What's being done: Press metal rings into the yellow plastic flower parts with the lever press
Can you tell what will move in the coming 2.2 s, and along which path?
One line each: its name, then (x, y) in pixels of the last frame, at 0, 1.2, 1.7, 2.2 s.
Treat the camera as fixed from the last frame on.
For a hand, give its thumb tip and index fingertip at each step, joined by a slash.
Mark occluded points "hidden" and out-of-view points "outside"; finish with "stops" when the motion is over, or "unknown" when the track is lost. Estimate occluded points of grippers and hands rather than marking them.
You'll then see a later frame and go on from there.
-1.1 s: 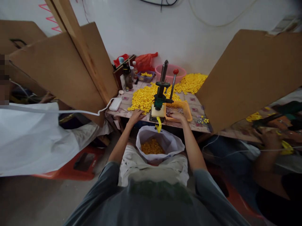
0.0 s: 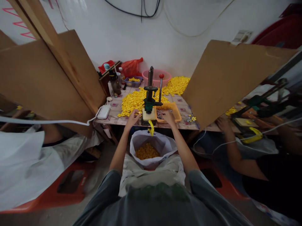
press lever with red knob: (161, 89) (161, 89) (162, 95) (163, 100)
yellow plastic flower part: (139, 113) (148, 114) (145, 115) (145, 116)
left hand: (141, 114)/(141, 112) (149, 117)/(147, 113) stops
right hand: (161, 114)/(161, 116) (169, 83)/(164, 81) unknown

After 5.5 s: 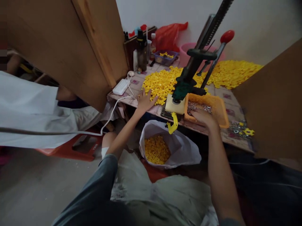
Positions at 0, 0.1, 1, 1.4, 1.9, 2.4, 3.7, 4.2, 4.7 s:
yellow plastic flower part: hidden hidden (147, 97) (170, 103) (172, 107) (172, 105) hidden hidden hidden
left hand: (157, 97)/(151, 90) (156, 97)/(151, 89) (152, 97)/(149, 94) (173, 105)/(172, 102) (174, 110)/(172, 106) (175, 108)/(171, 102) (153, 106)/(150, 102) (173, 106)/(173, 102) (174, 111)/(174, 107)

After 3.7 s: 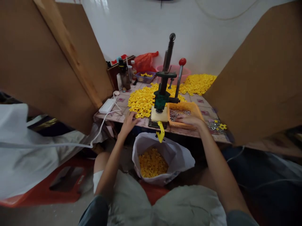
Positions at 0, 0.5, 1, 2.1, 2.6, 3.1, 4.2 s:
left hand: (140, 118)/(137, 115) (157, 115)/(157, 112) (158, 119)/(159, 116) (159, 121)/(158, 112) (133, 116)/(133, 112) (156, 114)/(155, 111) (158, 117)/(157, 111)

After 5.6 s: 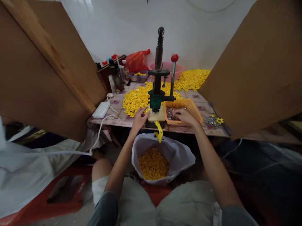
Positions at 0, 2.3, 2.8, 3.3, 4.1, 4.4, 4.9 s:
press lever with red knob: (173, 77) (173, 77) (173, 77) (173, 77) (174, 72) (183, 91) (173, 77)
yellow plastic flower part: hidden hidden (139, 110) (153, 116) (153, 114) (153, 116) hidden
left hand: (148, 112)/(148, 109) (139, 117)/(139, 112) (141, 111)/(139, 108) (155, 118)/(153, 115) (155, 117)/(152, 108) (155, 118)/(152, 107) (141, 118)/(141, 113)

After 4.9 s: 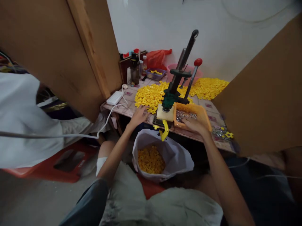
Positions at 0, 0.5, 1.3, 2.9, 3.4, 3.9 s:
yellow plastic flower part: hidden (152, 107) (161, 114) (164, 114) (164, 114) hidden
left hand: (150, 114)/(151, 109) (156, 108)/(153, 105) (162, 117)/(162, 115) (143, 113)/(142, 110) (162, 109)/(159, 106) (162, 116)/(162, 112)
right hand: (179, 120)/(179, 122) (180, 120)/(183, 122) (164, 117)/(161, 117) unknown

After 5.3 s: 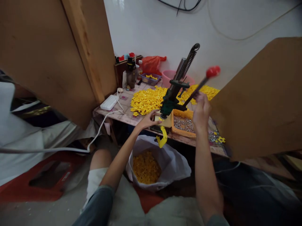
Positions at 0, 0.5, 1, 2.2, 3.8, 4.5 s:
press lever with red knob: (198, 89) (188, 89) (188, 89) (190, 86) (189, 90) (189, 90)
yellow plastic flower part: hidden hidden (151, 111) (160, 119) hidden hidden
yellow plastic flower part: hidden hidden hidden hidden (150, 109) (160, 122)
left hand: (161, 123)/(160, 112) (143, 115)/(141, 113) (154, 111)/(151, 109) (161, 122)/(160, 116) (152, 111)/(150, 108) (161, 125)/(161, 122)

